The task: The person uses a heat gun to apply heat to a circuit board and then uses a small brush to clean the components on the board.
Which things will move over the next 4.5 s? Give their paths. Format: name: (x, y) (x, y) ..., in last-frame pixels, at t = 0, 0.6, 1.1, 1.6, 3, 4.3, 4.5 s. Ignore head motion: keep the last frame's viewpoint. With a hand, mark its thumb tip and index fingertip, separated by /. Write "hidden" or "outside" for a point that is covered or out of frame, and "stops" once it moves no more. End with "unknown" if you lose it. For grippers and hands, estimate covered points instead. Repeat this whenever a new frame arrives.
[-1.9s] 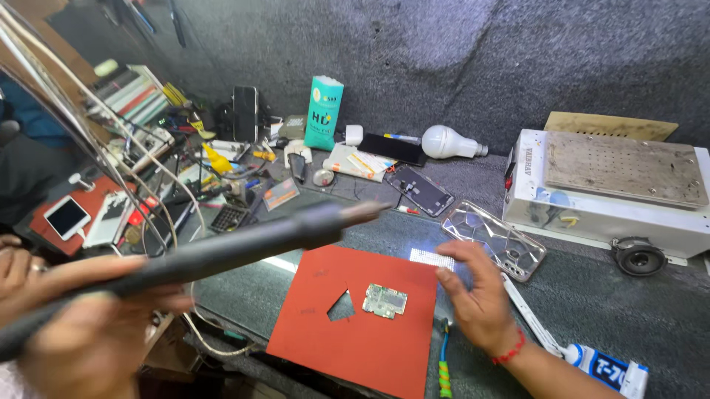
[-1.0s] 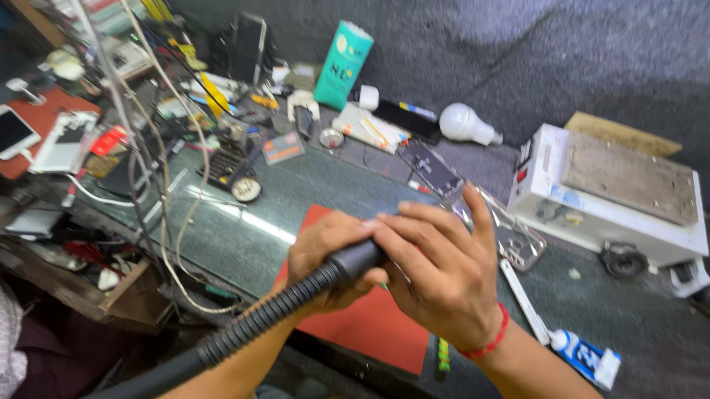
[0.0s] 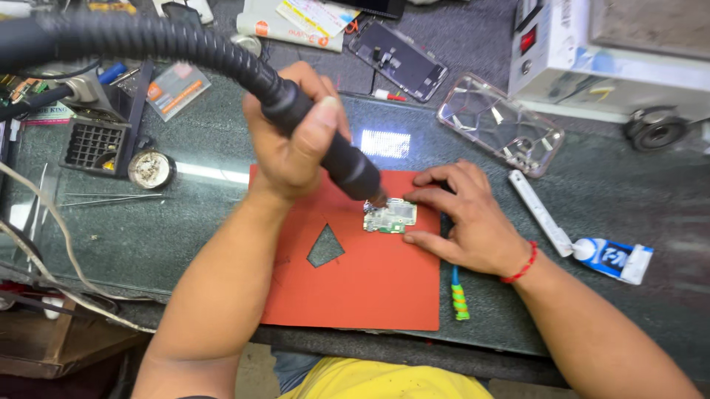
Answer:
black heat gun with ribbed hose: (328, 146) (351, 165) stops
left hand: (337, 108)/(327, 120) (380, 154)/(362, 156) (373, 152)/(354, 156) (379, 154)/(359, 153) (376, 151)/(357, 150) (373, 155)/(356, 152) (372, 161)/(358, 154)
right hand: (409, 239)/(411, 197) (408, 230)/(411, 197) (434, 201)/(435, 179) (440, 197)/(438, 185) (437, 202)/(436, 186) (443, 194)/(441, 181) (438, 202)/(437, 189)

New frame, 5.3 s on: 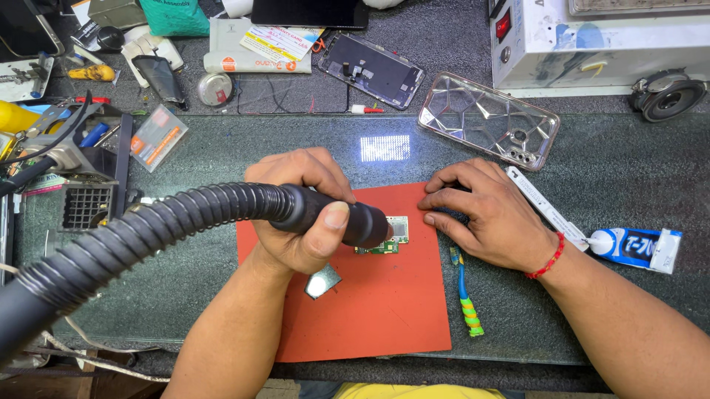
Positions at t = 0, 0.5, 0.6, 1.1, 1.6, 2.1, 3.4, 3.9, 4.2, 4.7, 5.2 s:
right hand: (429, 223)/(428, 207) (431, 222)/(428, 207) (434, 217)/(429, 204) (443, 200)/(439, 188) (440, 202)/(437, 188) stops

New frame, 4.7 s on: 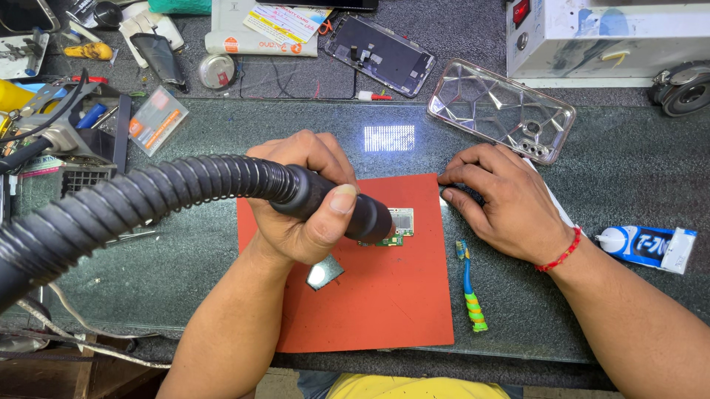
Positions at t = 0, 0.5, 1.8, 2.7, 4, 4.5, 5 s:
black heat gun with ribbed hose: (327, 203) (326, 204) (328, 202) (334, 208) (335, 212) (337, 216) (342, 219)
left hand: (353, 189)/(333, 190) (355, 193)/(333, 192) (354, 191)/(332, 190) (359, 201)/(338, 190) (362, 208)/(341, 196) (364, 215)/(342, 197) (356, 219)/(341, 197)

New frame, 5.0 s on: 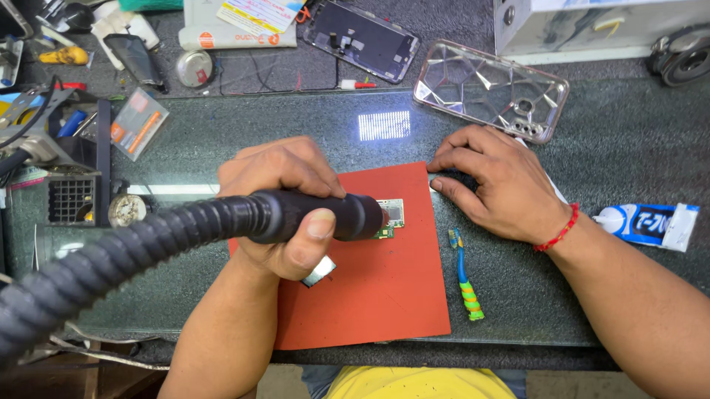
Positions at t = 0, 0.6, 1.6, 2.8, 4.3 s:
left hand: (331, 217)/(317, 193) (333, 225)/(319, 195) (330, 221)/(313, 193) (320, 199)/(309, 178) (338, 211)/(322, 185)

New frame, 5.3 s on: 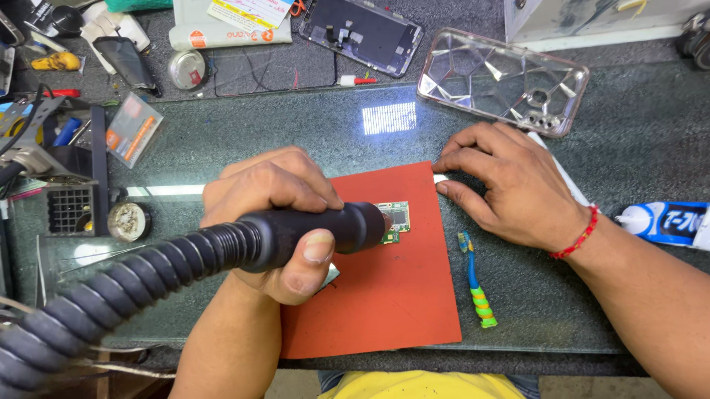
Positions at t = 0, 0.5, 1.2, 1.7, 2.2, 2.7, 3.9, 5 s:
black heat gun with ribbed hose: (313, 233) (307, 230) (307, 222) (311, 227) (307, 224) (303, 221) (319, 228) (324, 237)
left hand: (331, 230)/(314, 198) (315, 223)/(303, 197) (318, 221)/(303, 197) (320, 224)/(304, 200) (319, 218)/(300, 195) (305, 214)/(294, 191) (331, 227)/(314, 199) (341, 243)/(325, 206)

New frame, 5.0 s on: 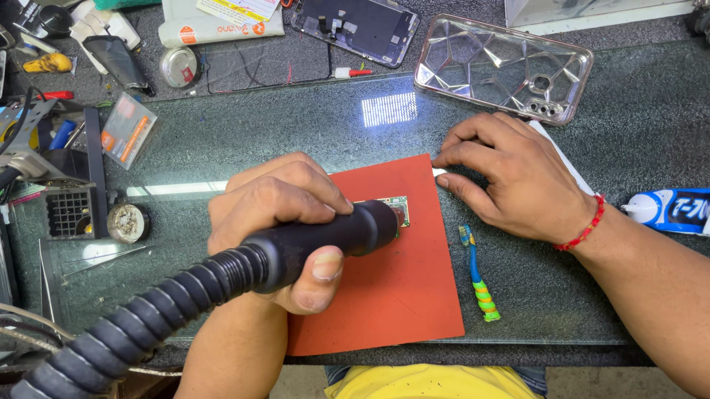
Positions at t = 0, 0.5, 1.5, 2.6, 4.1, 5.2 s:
black heat gun with ribbed hose: (319, 241) (313, 244) (293, 226) (313, 228) (298, 222) (308, 227)
left hand: (337, 247)/(320, 208) (333, 250)/(314, 215) (303, 233)/(291, 200) (321, 237)/(305, 198) (301, 224)/(289, 192) (312, 229)/(300, 195)
right hand: (443, 181)/(443, 163) (462, 261)/(466, 261) (416, 374)/(402, 382) (417, 382)/(408, 380) (417, 208)/(406, 166) (430, 171)/(410, 163)

